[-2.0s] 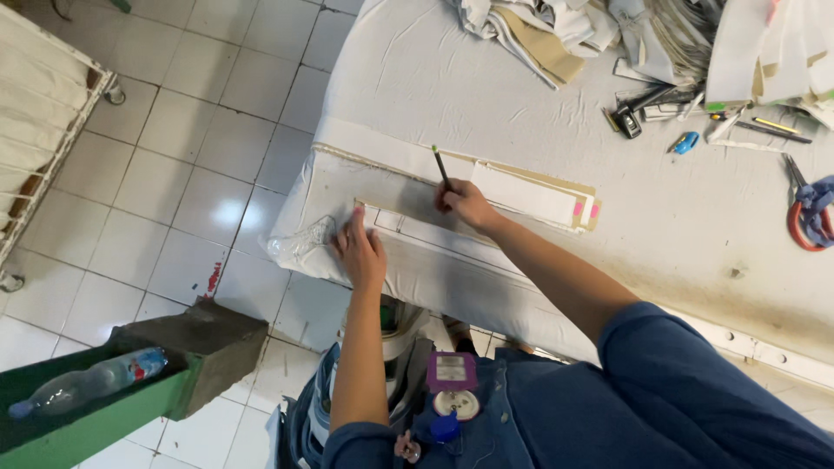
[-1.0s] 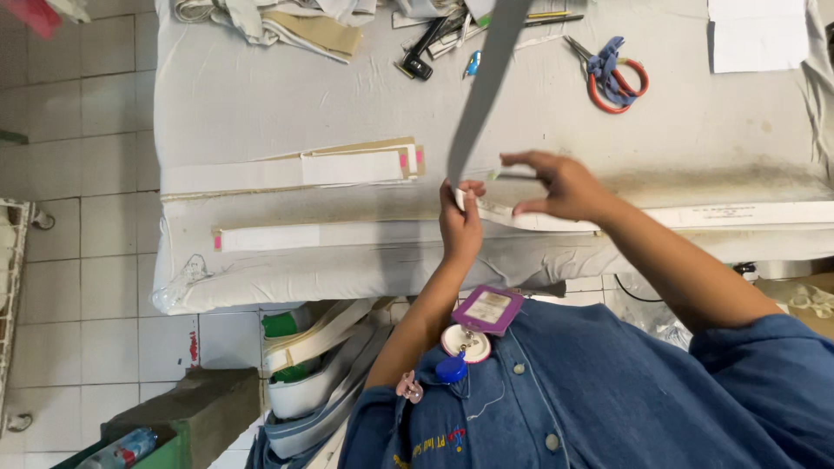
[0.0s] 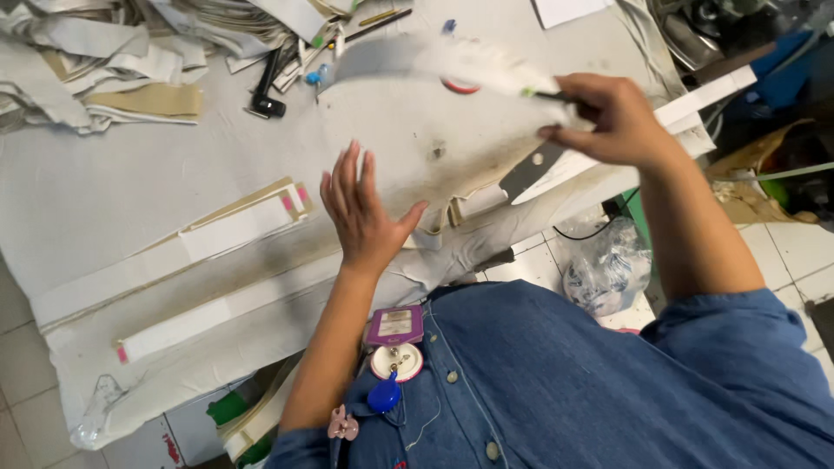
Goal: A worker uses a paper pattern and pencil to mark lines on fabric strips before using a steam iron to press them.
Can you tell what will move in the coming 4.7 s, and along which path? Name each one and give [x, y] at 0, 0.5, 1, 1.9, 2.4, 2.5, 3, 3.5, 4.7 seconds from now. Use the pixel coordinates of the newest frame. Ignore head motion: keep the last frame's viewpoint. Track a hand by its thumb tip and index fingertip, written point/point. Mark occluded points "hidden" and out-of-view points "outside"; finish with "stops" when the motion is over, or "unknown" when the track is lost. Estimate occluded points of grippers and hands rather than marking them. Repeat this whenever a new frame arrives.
black pencil with green end: [554, 96] [563, 166] [568, 78] [396, 176] [245, 259] [222, 358] [241, 449] [270, 400] [221, 129]
long white paper pattern: [511, 185] [307, 132] [314, 195] [299, 218] stops
white and tan fabric strip: [446, 219] [446, 219] [446, 219] [403, 213] [266, 289] [215, 315] outside [246, 424] [253, 427]
left hand: [427, 205]/[371, 165] [287, 120]/[296, 90] [136, 276]/[87, 218] [419, 292]/[434, 286] [296, 307]/[334, 266] [213, 397]/[240, 332] outside [193, 463]/outside [313, 427]/[296, 413]
right hand: [543, 142]/[539, 102] [576, 181]/[555, 131] [568, 126]/[573, 71] [402, 208]/[405, 210] [264, 275]/[251, 268] [242, 366]/[225, 355] outside/[256, 449] [284, 404]/[294, 398] [233, 161]/[249, 147]

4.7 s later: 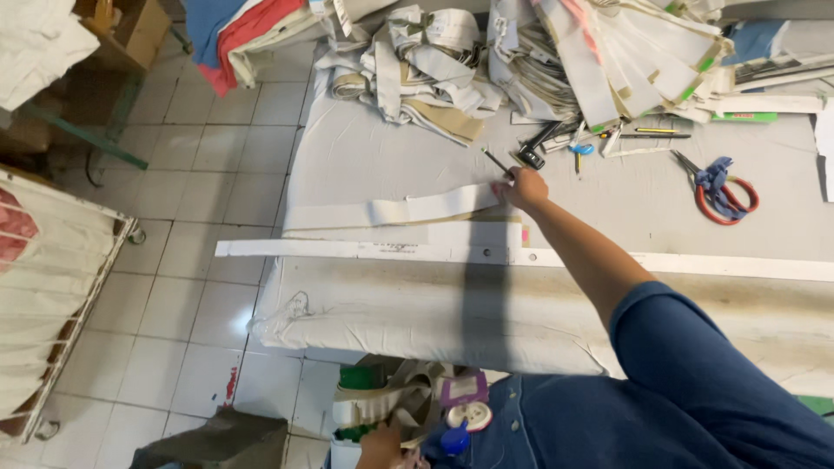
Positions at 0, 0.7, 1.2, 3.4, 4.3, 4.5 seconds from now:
black pencil with green end: [499, 164] [510, 153] [561, 173] outside [761, 317] [757, 320]
white and tan fabric strip: [297, 218] [315, 216] [326, 221] [539, 298] [520, 301] [512, 305]
left hand: [413, 443]/[402, 421] [478, 238]/[472, 241] [524, 231]/[516, 242] unknown
right hand: [494, 190]/[507, 185] [490, 211]/[492, 202] [540, 230]/[545, 206] outside [747, 306]/[702, 310] [744, 302]/[701, 311]

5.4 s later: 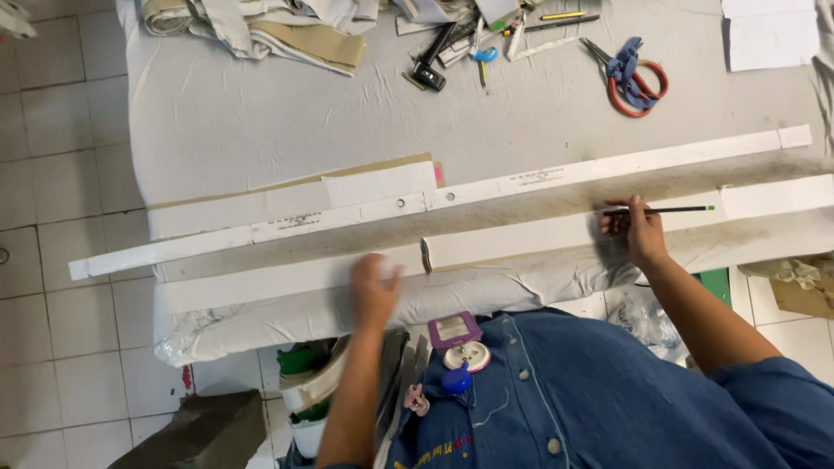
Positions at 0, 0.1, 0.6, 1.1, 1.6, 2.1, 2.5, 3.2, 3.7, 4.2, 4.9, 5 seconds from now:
black pencil with green end: [655, 210] [656, 210] [628, 165] [726, 218] [513, 250] [525, 246] [518, 242] [511, 239] [515, 242] [818, 201] [813, 188] [828, 188]
long white paper pattern: [425, 201] [425, 201] [426, 199] [441, 241] [427, 264] [436, 260] [437, 259] [435, 257] [457, 251] [507, 251] [597, 228] [597, 228]
left hand: [387, 277]/[376, 268] [442, 289]/[430, 275] [448, 275]/[429, 251] [264, 270]/[245, 269] [257, 307]/[214, 343] [266, 299]/[213, 331] [310, 269]/[277, 269] [423, 266]/[408, 259] [439, 277]/[441, 266] [449, 267]/[459, 255] [732, 205]/[735, 189] [746, 204]/[750, 189]
right hand: [637, 197]/[610, 202] [638, 201]/[612, 202] [623, 177]/[616, 164] [688, 233]/[679, 213] [503, 259]/[507, 242] [506, 256]/[512, 245] [501, 252]/[506, 242] [500, 251]/[504, 241] [516, 253]/[513, 240] [793, 207]/[802, 194] [801, 189]/[805, 182] [809, 190]/[816, 187]

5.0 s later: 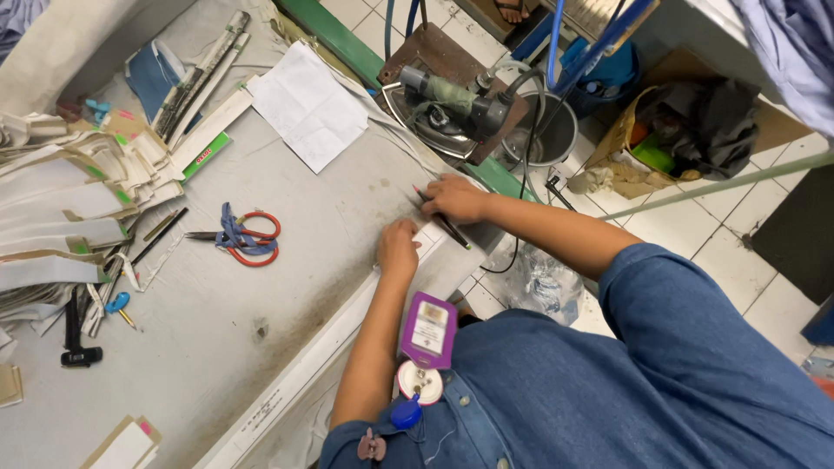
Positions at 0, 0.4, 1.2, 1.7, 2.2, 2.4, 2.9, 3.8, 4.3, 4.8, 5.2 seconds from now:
black pencil with green end: [442, 218] [469, 201] [469, 129] [476, 203] [439, 236] [432, 240] [394, 278] [444, 221] [390, 261] [421, 238] [423, 239]
steam iron: [440, 111] [440, 111] [470, 154] [473, 209] [434, 238] [429, 244] [396, 277] [439, 242] [395, 267] [417, 250] [415, 252]
left hand: [420, 251]/[412, 239] [446, 249]/[442, 228] [439, 255]/[442, 227] [420, 269]/[419, 255] [370, 323]/[348, 298] [389, 315]/[382, 298] [318, 371]/[288, 353] [344, 340]/[316, 337] [367, 322]/[355, 318] [377, 303]/[368, 298] [322, 358]/[324, 353]
right hand: [431, 228]/[433, 224] [452, 210]/[462, 207] [448, 137]/[469, 137] [454, 215]/[465, 199] [427, 267]/[427, 239] [415, 271]/[424, 247] [389, 312]/[389, 282] [417, 247]/[427, 233] [374, 287]/[382, 269] [407, 262]/[408, 243] [410, 261]/[406, 242]

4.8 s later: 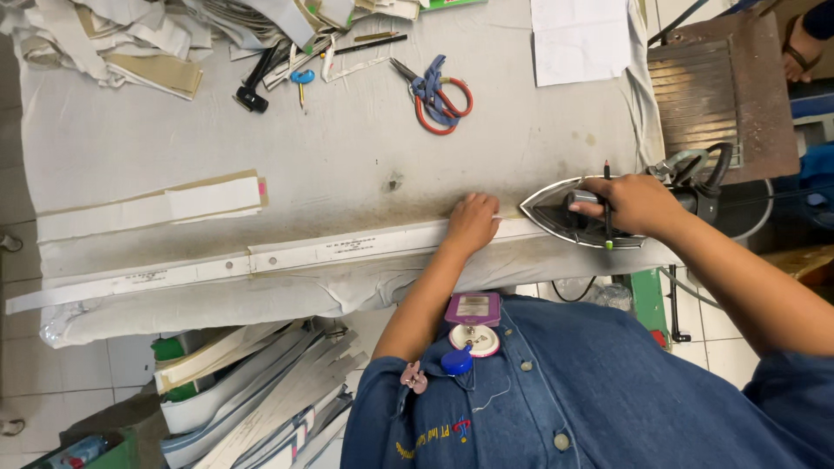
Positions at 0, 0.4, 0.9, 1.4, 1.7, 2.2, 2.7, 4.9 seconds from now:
black pencil with green end: [607, 205] [607, 207] [608, 201] [535, 213] [471, 222] [375, 247] [445, 246] hidden
steam iron: [586, 212] [584, 211] [588, 209] [527, 217] [479, 226] [403, 238] [472, 262] [311, 241]
left hand: [498, 230]/[494, 220] [422, 238]/[427, 234] [499, 241]/[496, 230] [445, 241]/[445, 227] [400, 243]/[400, 247] [255, 259]/[254, 256] [259, 269]/[238, 241] [137, 299]/[124, 288]
right hand: [578, 216]/[585, 201] [579, 217]/[585, 198] [577, 225]/[583, 196] [508, 234]/[519, 210] [451, 240]/[464, 221] [349, 261]/[364, 238] [409, 258]/[431, 250] unknown

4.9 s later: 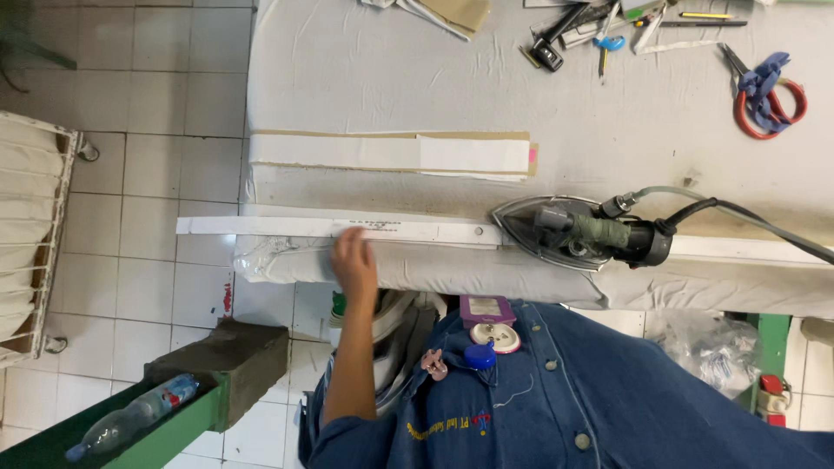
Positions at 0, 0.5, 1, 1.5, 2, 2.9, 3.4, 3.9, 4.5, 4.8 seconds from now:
black pencil with green end: hidden [724, 296] [592, 239] [628, 242] [533, 240] [434, 231] [315, 225] [243, 222] [420, 244] [422, 247]
white and tan fabric strip: [498, 224] [492, 223] [495, 234] [486, 236] stops
steam iron: [560, 232] [560, 232] [556, 233] [594, 241] [518, 237] [443, 233] [347, 227] [287, 228] [435, 238] [436, 240]
left hand: [370, 255]/[364, 241] [221, 233]/[215, 252] [183, 240]/[175, 234] [500, 261]/[508, 237] [414, 247]/[419, 222] [359, 255]/[364, 242] [275, 248]/[272, 237] [226, 260]/[188, 252] [302, 254]/[275, 229] [342, 257]/[317, 237]

